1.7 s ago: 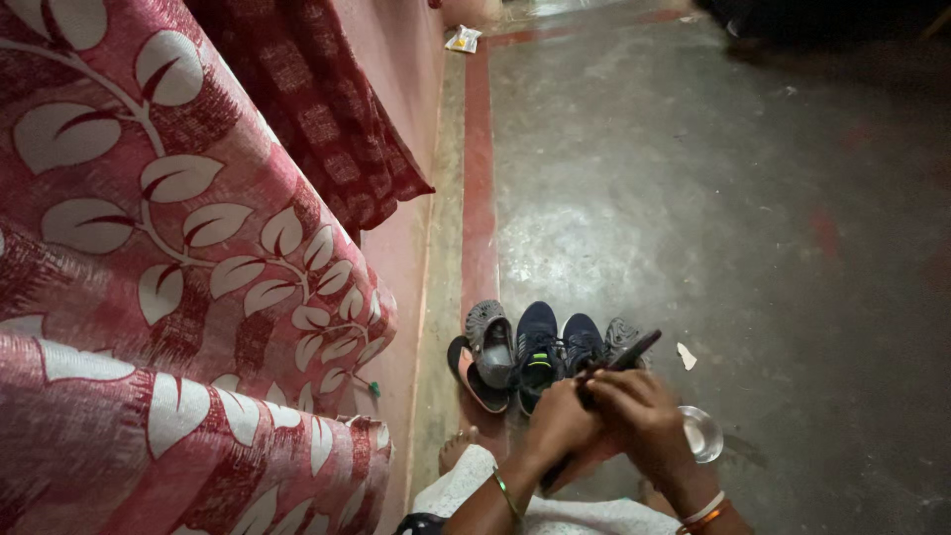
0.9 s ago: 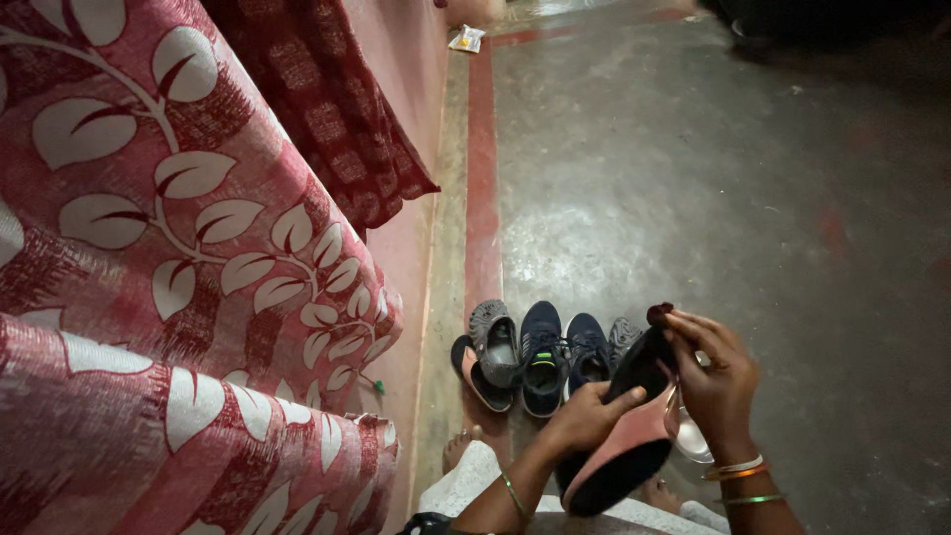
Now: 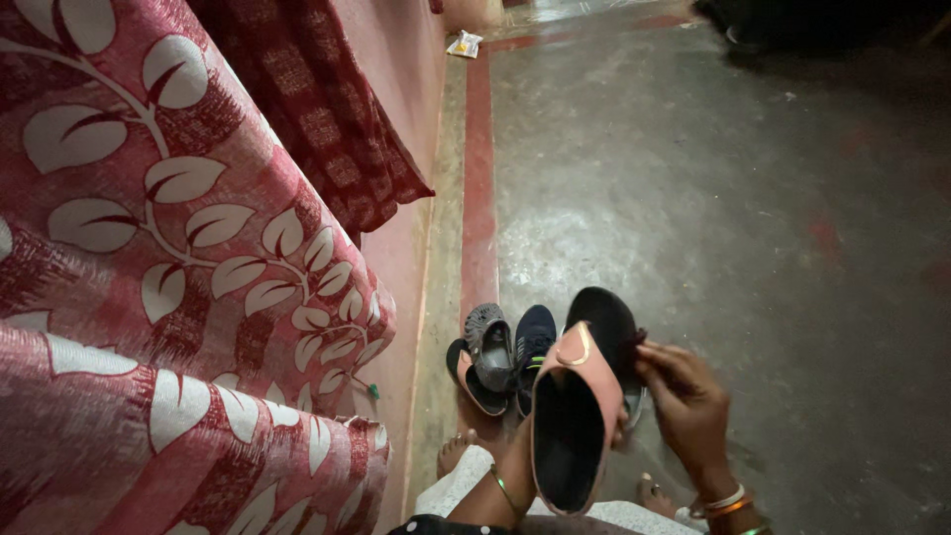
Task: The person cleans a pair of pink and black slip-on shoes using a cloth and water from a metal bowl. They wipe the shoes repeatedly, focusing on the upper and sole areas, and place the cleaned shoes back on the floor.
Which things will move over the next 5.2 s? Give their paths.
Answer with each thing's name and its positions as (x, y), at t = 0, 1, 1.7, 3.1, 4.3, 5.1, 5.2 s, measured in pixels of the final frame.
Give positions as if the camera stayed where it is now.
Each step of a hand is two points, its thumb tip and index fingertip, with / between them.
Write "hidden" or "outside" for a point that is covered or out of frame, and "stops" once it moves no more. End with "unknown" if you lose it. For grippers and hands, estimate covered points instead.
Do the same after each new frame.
pink and black sandal: (582, 397) (585, 382) (596, 384) (588, 371) (531, 339) (531, 347) (535, 346)
small dark maroon cloth: (637, 351) (621, 369) (619, 371) (600, 379) (593, 399) (596, 371) (583, 380)
left hand: (574, 344)/(621, 366) (559, 333)/(607, 349) (563, 336)/(614, 350) (544, 343)/(599, 341) (501, 322)/(526, 321) (520, 325)/(541, 329) (522, 325)/(543, 329)
right hand: (643, 367)/(642, 348) (628, 397)/(614, 376) (634, 386)/(625, 369) (605, 412)/(591, 392) (599, 423)/(591, 395) (587, 412)/(591, 389) (583, 409)/(585, 387)

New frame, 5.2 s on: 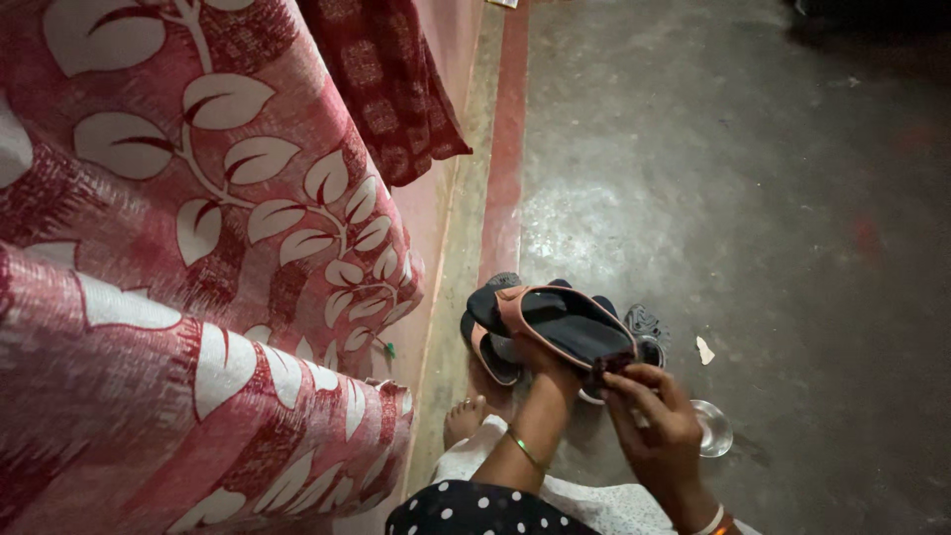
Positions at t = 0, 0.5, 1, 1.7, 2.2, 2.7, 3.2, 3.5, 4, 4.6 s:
pink and black sandal: (554, 324) (565, 335) (599, 361) (550, 332) (569, 317) (587, 325) (596, 332) (602, 336) (605, 349) (612, 375)
small dark maroon cloth: (612, 366) (633, 361) (642, 345) (633, 356) (608, 353) (621, 331) (629, 347) (620, 343) (620, 354) (634, 380)
left hand: (543, 302)/(563, 307) (557, 315)/(587, 318) (591, 333)/(626, 338) (537, 310)/(551, 312) (574, 309)/(552, 313) (609, 315)/(572, 308) (613, 319)/(595, 317) (600, 315)/(609, 319) (583, 312)/(613, 329) (611, 339)/(621, 366)
right hand: (610, 396)/(614, 373) (640, 382)/(637, 367) (649, 367)/(654, 339) (630, 381)/(637, 361) (605, 370)/(608, 351) (627, 348)/(628, 326) (631, 361)/(637, 338) (635, 362)/(633, 338) (628, 377)/(630, 353) (641, 394)/(641, 368)

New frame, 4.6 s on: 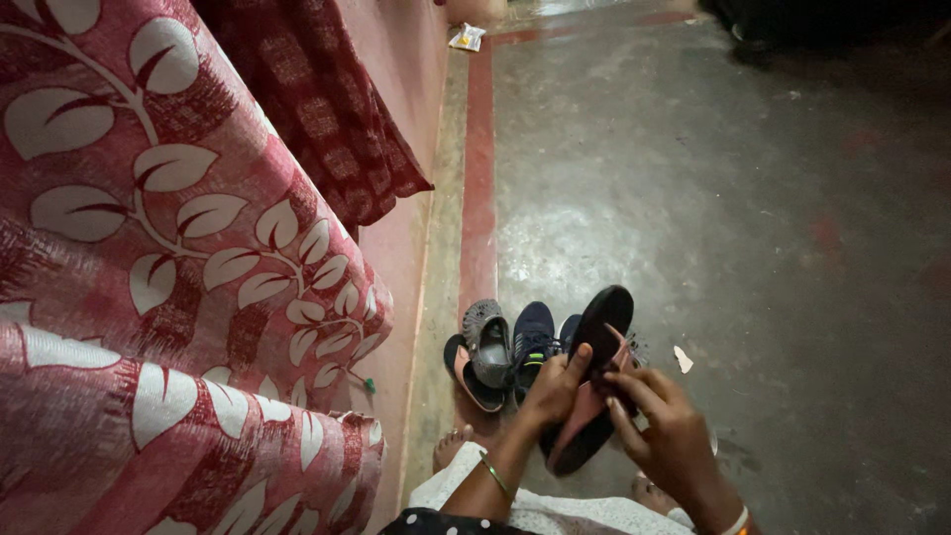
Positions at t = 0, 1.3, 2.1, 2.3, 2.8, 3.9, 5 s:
pink and black sandal: (593, 382) (597, 389) (590, 394) (603, 408) (565, 369) (600, 380) (581, 365)
small dark maroon cloth: (609, 383) (639, 363) (636, 362) (653, 347) (644, 349) (614, 377) (598, 367)
left hand: (588, 347)/(601, 373) (570, 330)/(633, 355) (564, 336)/(624, 361) (583, 349)/(637, 374) (514, 316)/(579, 322) (556, 334)/(616, 341) (534, 331)/(588, 327)
right hand: (617, 397)/(615, 371) (640, 379)/(638, 354) (636, 371)/(634, 347) (653, 352)/(658, 333) (648, 361)/(646, 345) (604, 404)/(604, 393) (602, 404)/(598, 374)

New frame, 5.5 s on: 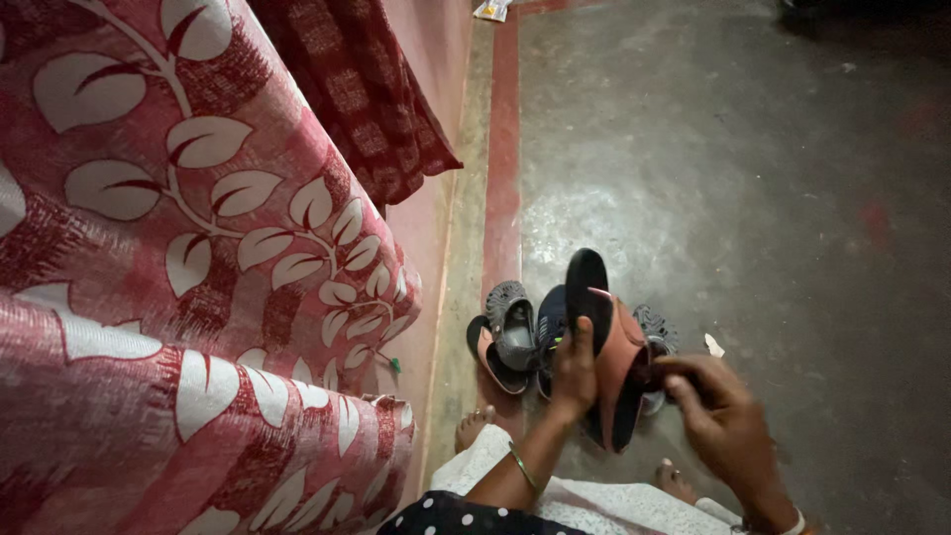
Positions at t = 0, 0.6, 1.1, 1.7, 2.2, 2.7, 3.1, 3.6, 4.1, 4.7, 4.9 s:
pink and black sandal: (608, 351) (603, 346) (610, 351) (601, 365) (553, 341) (615, 388) (606, 380) (601, 370) (587, 344) (557, 332) (579, 335)
small dark maroon cloth: (651, 373) (607, 388) (619, 370) (645, 357) (618, 386) (644, 360) (628, 375) (619, 379) (596, 383) (628, 392) (642, 350)
left hand: (581, 321)/(597, 319) (590, 319)/(595, 321) (601, 327)/(607, 328) (555, 310)/(626, 315) (528, 310)/(583, 304) (603, 332)/(646, 338) (595, 326)/(630, 321) (583, 317)/(628, 320) (548, 302)/(604, 302) (521, 302)/(547, 294) (555, 304)/(561, 302)
right hand: (669, 379)/(655, 364) (616, 418)/(603, 389) (619, 405)/(617, 381) (654, 387)/(645, 364) (627, 412)/(617, 392) (646, 382)/(647, 361) (625, 404)/(624, 382) (626, 413)/(620, 395) (600, 416)/(591, 392) (639, 398)/(629, 379) (655, 365)/(647, 344)

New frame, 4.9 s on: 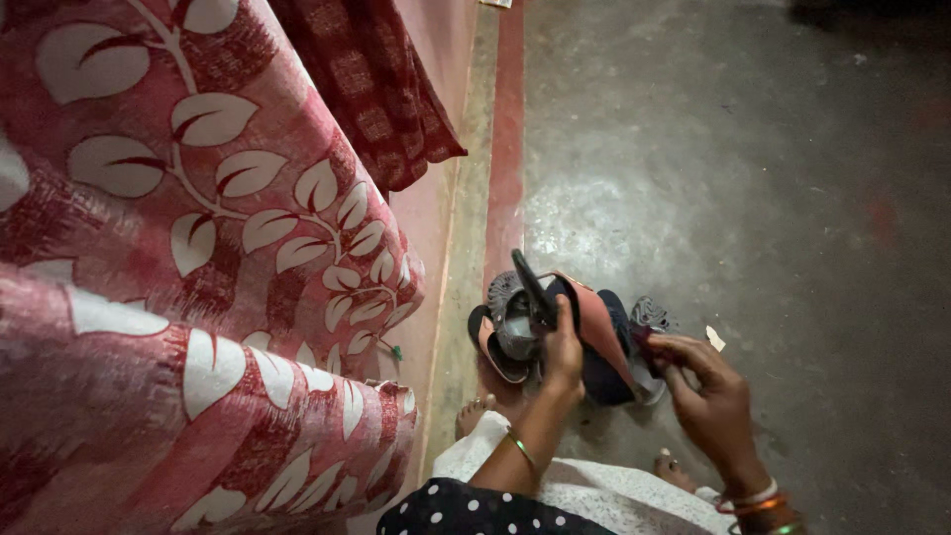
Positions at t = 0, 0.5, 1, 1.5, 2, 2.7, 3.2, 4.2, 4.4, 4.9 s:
pink and black sandal: (582, 330) (569, 328) (559, 327) (550, 313) (590, 329) (610, 319) (576, 326) (610, 373) (619, 391) (631, 392)
small dark maroon cloth: (648, 346) (615, 346) (617, 348) (651, 331) (677, 306) (702, 336) (656, 371) (648, 366) (704, 337) (694, 384)
left hand: (560, 298)/(564, 297) (554, 296)/(559, 301) (542, 297)/(551, 301) (559, 307)/(542, 299) (605, 328)/(598, 320) (577, 321)/(593, 300) (567, 311)/(595, 296) (593, 338)/(622, 343) (591, 358)/(622, 365) (606, 376)/(636, 387)
right hand: (661, 362)/(654, 341) (626, 373)/(612, 355) (619, 378)/(611, 357) (663, 361)/(654, 336) (662, 332)/(665, 314) (710, 357)/(717, 337) (651, 401)/(665, 385) (649, 397)/(647, 372) (698, 365)/(708, 350) (699, 411)/(699, 396)

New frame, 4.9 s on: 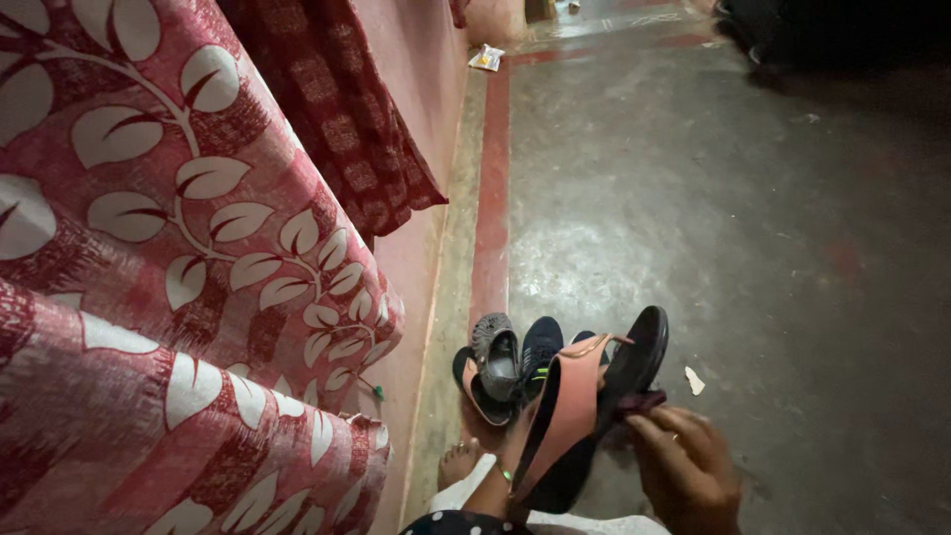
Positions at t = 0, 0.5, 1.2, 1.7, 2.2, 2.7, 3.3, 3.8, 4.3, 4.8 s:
pink and black sandal: (585, 418) (596, 442) (583, 425) (600, 430) (601, 396) (605, 392) (595, 379) (584, 376) (569, 367) (585, 381)
small dark maroon cloth: (635, 407) (705, 361) (672, 408) (735, 374) (749, 380) (637, 355) (626, 357) (611, 371) (580, 371) (610, 355)
left hand: (563, 401)/(591, 413) (561, 406)/(591, 420) (558, 401)/(590, 416) (574, 377)/(608, 389) (572, 347)/(603, 348) (589, 343)/(612, 343) (579, 340)/(587, 338) (564, 334)/(574, 331) (551, 329)/(561, 329) (573, 335)/(586, 335)
right hand: (638, 433)/(637, 418) (719, 389)/(717, 370) (671, 426)/(668, 416) (751, 383)/(745, 364) (775, 373)/(753, 357) (649, 368)/(645, 348) (637, 382)/(631, 361) (623, 390)/(615, 364) (577, 409)/(575, 374) (611, 389)/(606, 361)

